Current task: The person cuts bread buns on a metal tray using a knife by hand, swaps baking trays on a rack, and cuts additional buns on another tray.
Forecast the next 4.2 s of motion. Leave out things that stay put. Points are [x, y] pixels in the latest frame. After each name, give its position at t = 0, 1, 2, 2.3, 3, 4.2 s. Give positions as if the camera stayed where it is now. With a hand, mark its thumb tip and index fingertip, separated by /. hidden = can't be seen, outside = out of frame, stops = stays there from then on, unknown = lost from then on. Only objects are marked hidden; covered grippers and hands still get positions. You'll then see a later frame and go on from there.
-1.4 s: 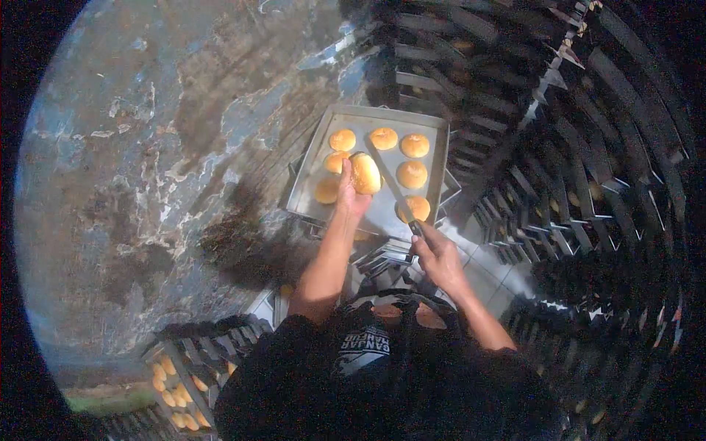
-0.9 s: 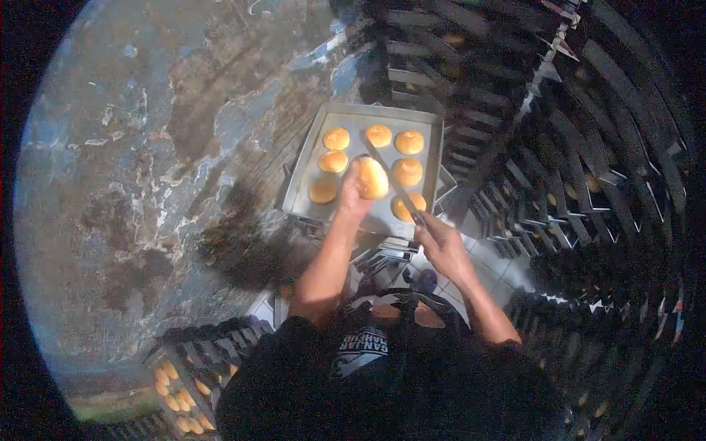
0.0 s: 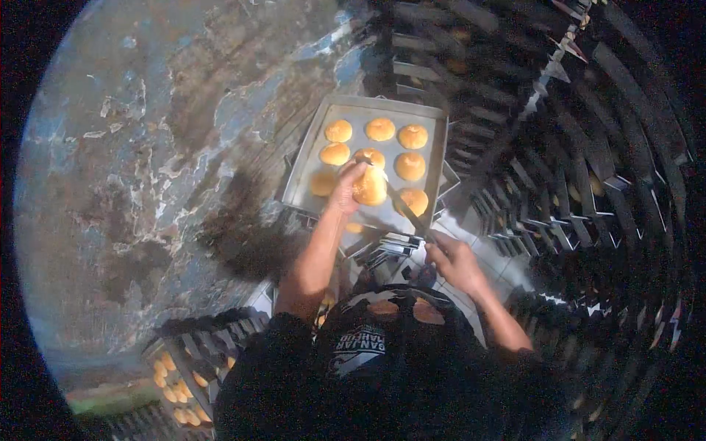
long knife with dark handle: [403, 205] [388, 192] [393, 224] [436, 238] [370, 185] [365, 185]
golden bread bun: [370, 185] [387, 187] [364, 186] [360, 194] stops
golden bread bun: [322, 183] [322, 183] [322, 183] [324, 181] [329, 175] [341, 177]
left hand: [368, 165]/[372, 162] [376, 167]/[380, 166] [339, 166]/[357, 169] [333, 170]/[329, 174] [317, 167]/[328, 163] [326, 162]/[340, 159]
right hand: [428, 243]/[426, 231] [408, 226]/[407, 217] [418, 251]/[414, 250] [452, 271]/[451, 284] [394, 228]/[388, 222] [395, 225]/[393, 212]

